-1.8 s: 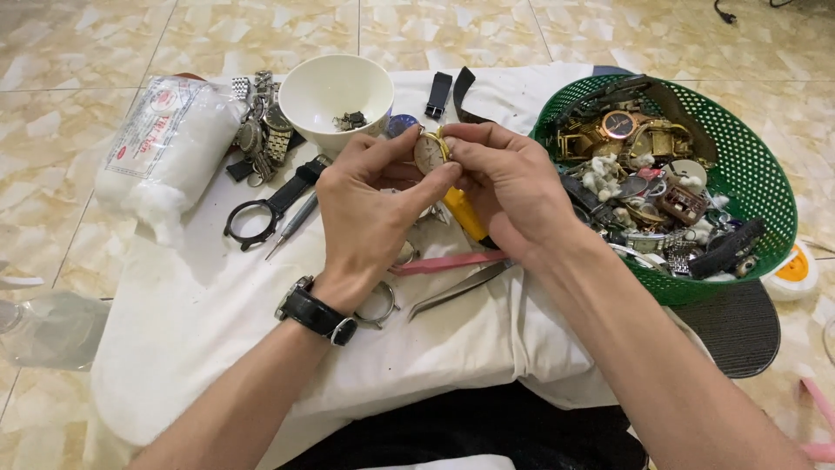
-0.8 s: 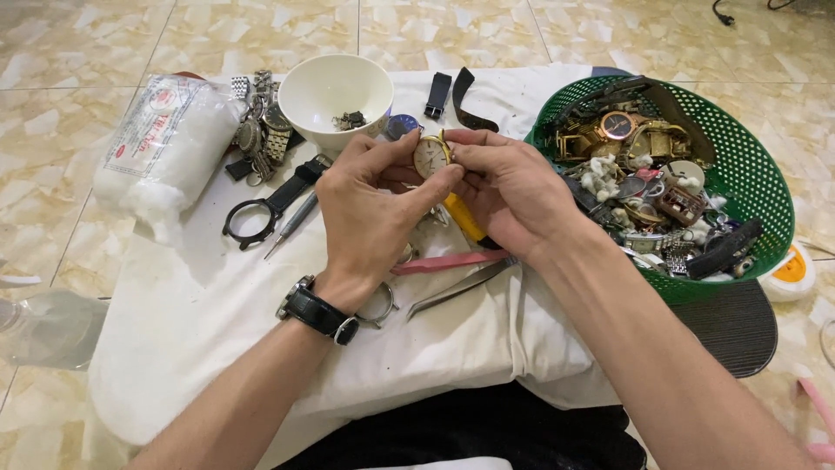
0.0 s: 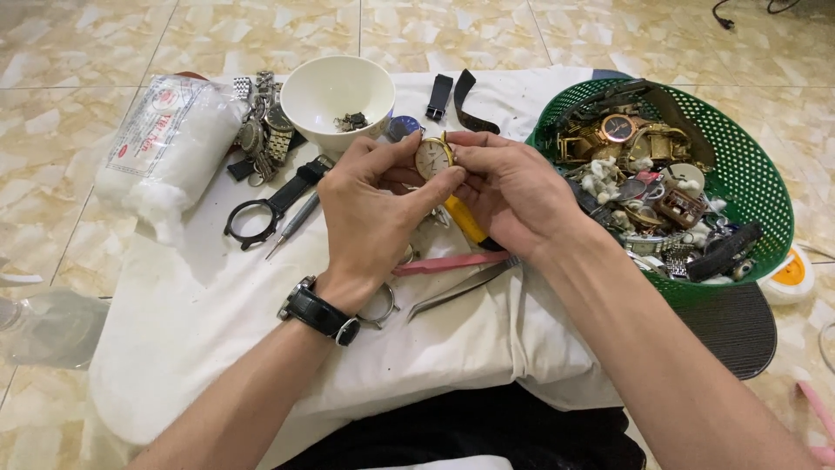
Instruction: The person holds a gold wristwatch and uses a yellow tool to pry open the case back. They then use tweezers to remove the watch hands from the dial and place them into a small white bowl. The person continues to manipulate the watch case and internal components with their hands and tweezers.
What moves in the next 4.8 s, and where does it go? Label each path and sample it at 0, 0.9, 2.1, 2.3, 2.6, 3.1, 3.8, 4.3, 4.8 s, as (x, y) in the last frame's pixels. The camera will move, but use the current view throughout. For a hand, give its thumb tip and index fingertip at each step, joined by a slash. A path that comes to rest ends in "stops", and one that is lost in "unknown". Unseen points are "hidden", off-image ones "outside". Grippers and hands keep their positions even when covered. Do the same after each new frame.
gold watch case with white dial: (434, 159) (434, 159) (435, 158) (435, 157) (431, 149) (423, 150) (415, 153) (416, 150) (426, 154)
left hand: (454, 176)/(424, 132) (453, 176)/(424, 132) (452, 175)/(425, 131) (452, 175)/(425, 131) (447, 175)/(420, 122) (418, 157)/(425, 128) (401, 149)/(410, 131) (402, 146)/(413, 127) (414, 149)/(422, 127)
right hand: (460, 150)/(449, 138) (461, 151)/(449, 138) (462, 150)/(448, 137) (460, 149)/(448, 137) (453, 146)/(446, 134) (437, 146)/(433, 137) (454, 179)/(444, 172) (464, 167)/(458, 158) (446, 148)/(445, 143)

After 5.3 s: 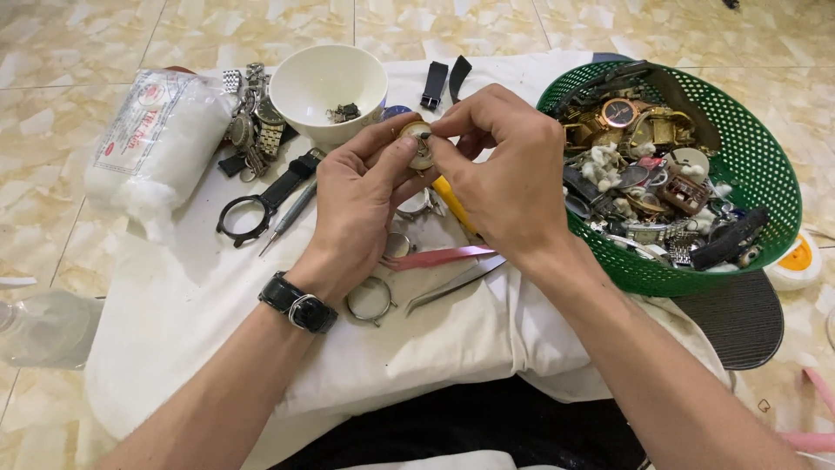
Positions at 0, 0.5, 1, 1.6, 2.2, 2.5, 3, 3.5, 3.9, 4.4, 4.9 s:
gold watch case with white dial: (417, 145) (418, 144) (417, 142) (425, 139) (431, 135) (434, 137) (417, 149) (414, 148) (412, 145) (418, 141) (433, 139)
left hand: (408, 144)/(417, 118) (412, 146)/(418, 118) (412, 145)/(418, 114) (415, 155)/(429, 115) (426, 158)/(429, 111) (422, 160)/(428, 114) (416, 151)/(420, 133) (411, 151)/(415, 129) (412, 150)/(413, 125) (409, 158)/(418, 121) (432, 169)/(429, 116)
right hand: (438, 142)/(437, 137) (432, 145)/(433, 146) (433, 143)/(434, 142) (438, 139)/(442, 137) (446, 130)/(443, 125) (448, 130)/(446, 123) (437, 146)/(435, 144) (428, 151)/(432, 149) (429, 149)/(434, 151) (430, 141)/(436, 147) (451, 138)/(450, 137)

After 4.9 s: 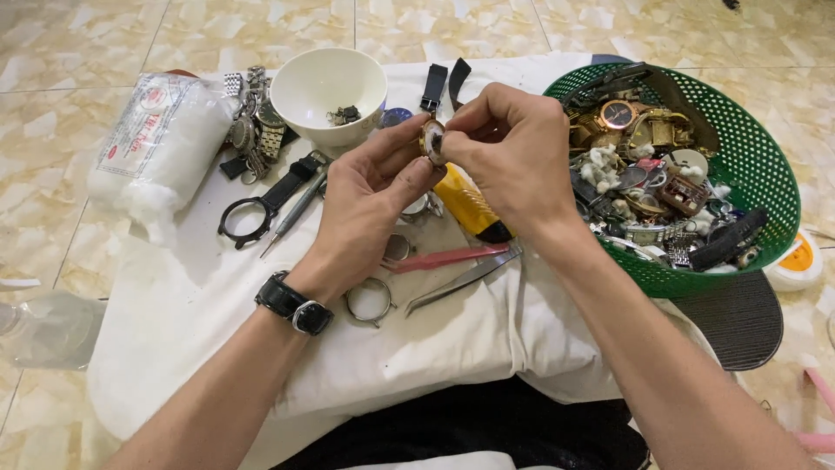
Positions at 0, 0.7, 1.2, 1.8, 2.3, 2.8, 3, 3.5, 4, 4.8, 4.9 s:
gold watch case with white dial: (432, 141) (419, 151) (422, 144) (425, 140) (424, 138) (422, 137) (423, 139) (412, 144) (399, 150) stops
left hand: (431, 171)/(428, 118) (417, 159)/(426, 129) (411, 165)/(426, 121) (419, 164)/(425, 118) (418, 162)/(421, 117) (413, 159)/(421, 116) (413, 161)/(423, 117) (408, 156)/(415, 126) (400, 152)/(406, 135) (394, 151)/(403, 135) (395, 152)/(399, 133)
right hand: (450, 140)/(449, 139) (437, 149)/(437, 148) (437, 145)/(441, 145) (441, 138)/(443, 136) (442, 136)/(441, 134) (441, 134)/(440, 131) (444, 136)/(443, 132) (426, 147)/(430, 144) (410, 161)/(416, 161) stops

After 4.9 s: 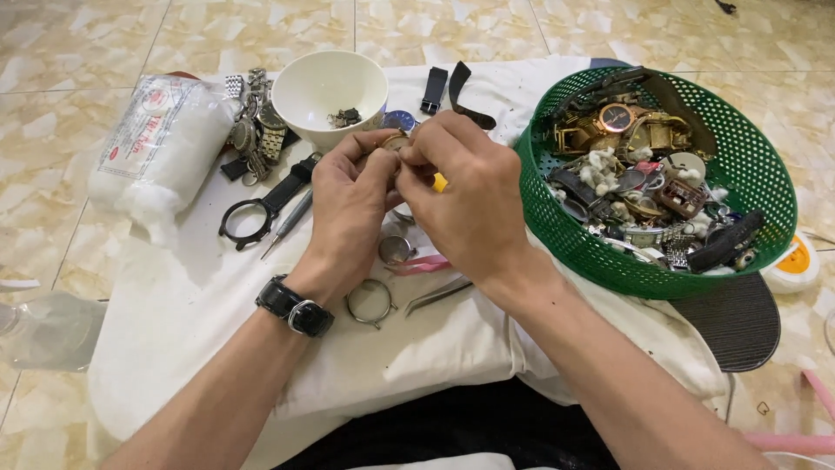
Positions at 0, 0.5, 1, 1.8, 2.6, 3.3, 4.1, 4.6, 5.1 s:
gold watch case with white dial: (397, 151) (407, 143) (421, 141) (428, 153) stops
left hand: (395, 154)/(399, 135) (389, 160)/(412, 124) (412, 162)/(416, 121) (440, 176)/(421, 133) (441, 190)/(421, 127) (445, 190)/(419, 134) stops
right hand: (408, 165)/(413, 158) (418, 141)/(421, 139) (438, 141)/(435, 135) (448, 157)/(460, 139) (443, 155)/(457, 137) (443, 161)/(457, 144) stops

